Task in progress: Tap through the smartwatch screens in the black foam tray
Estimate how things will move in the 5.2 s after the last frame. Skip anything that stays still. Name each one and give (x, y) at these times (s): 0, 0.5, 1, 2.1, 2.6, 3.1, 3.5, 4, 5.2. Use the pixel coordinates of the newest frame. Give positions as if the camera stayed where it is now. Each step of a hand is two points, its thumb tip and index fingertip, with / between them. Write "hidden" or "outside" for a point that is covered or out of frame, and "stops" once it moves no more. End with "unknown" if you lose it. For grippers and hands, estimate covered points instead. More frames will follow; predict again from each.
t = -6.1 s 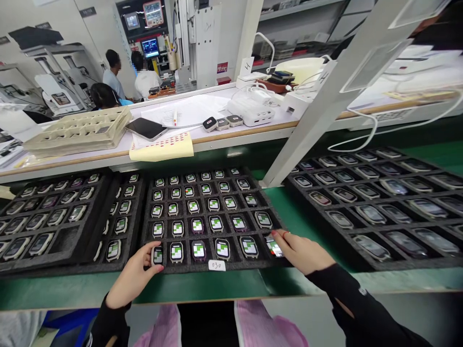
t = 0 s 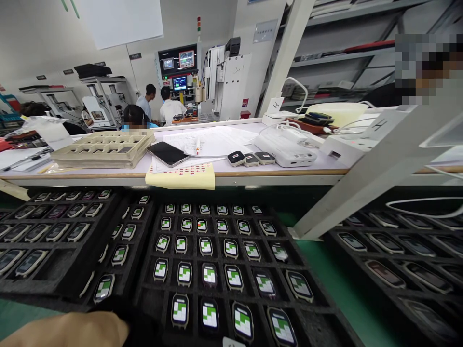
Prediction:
silver smartwatch body: hidden hidden (176, 254) (218, 218) (214, 216) (211, 214) (210, 214) (211, 214) (219, 218)
silver smartwatch body: hidden hidden (258, 222) (245, 216) (242, 216) (242, 216) (242, 217) (242, 213) (245, 214)

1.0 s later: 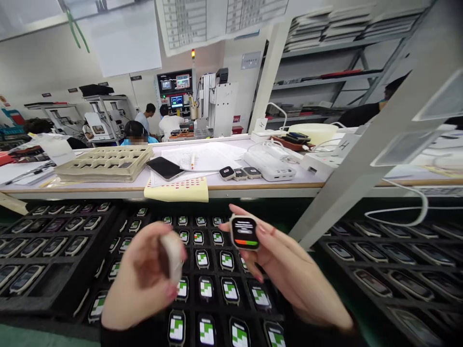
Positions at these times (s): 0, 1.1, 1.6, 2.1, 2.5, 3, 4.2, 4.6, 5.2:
silver smartwatch body: (172, 256) (208, 227) (205, 226) (203, 224) (202, 224) (203, 224) (208, 228) (204, 228) (149, 307)
silver smartwatch body: (245, 231) (235, 226) (233, 227) (232, 226) (232, 227) (232, 224) (235, 225) (234, 226) (302, 318)
left hand: (191, 257)/(181, 216) (206, 227)/(207, 209) (202, 223)/(204, 208) (211, 232)/(203, 206) (211, 233)/(202, 206) (212, 232)/(203, 206) (214, 233)/(210, 212) (210, 228)/(207, 214) (151, 314)/(150, 281)
right hand: (259, 225)/(234, 212) (244, 214)/(223, 211) (241, 217)/(222, 214) (240, 217)/(222, 213) (239, 216)/(221, 214) (239, 217)/(223, 210) (233, 223)/(222, 212) (230, 233)/(221, 214) (300, 329)/(281, 286)

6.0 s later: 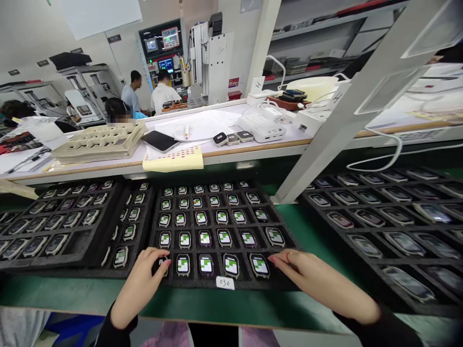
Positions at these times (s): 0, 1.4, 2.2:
silver smartwatch body: (183, 264) (191, 238) (192, 183)
silver smartwatch body: (260, 265) (240, 230) (219, 182)
left hand: (167, 261)/(171, 256) (188, 225)/(194, 225) (194, 191)/(193, 173)
right hand: (269, 254)/(278, 272) (240, 221)/(230, 220) (216, 180)/(210, 179)

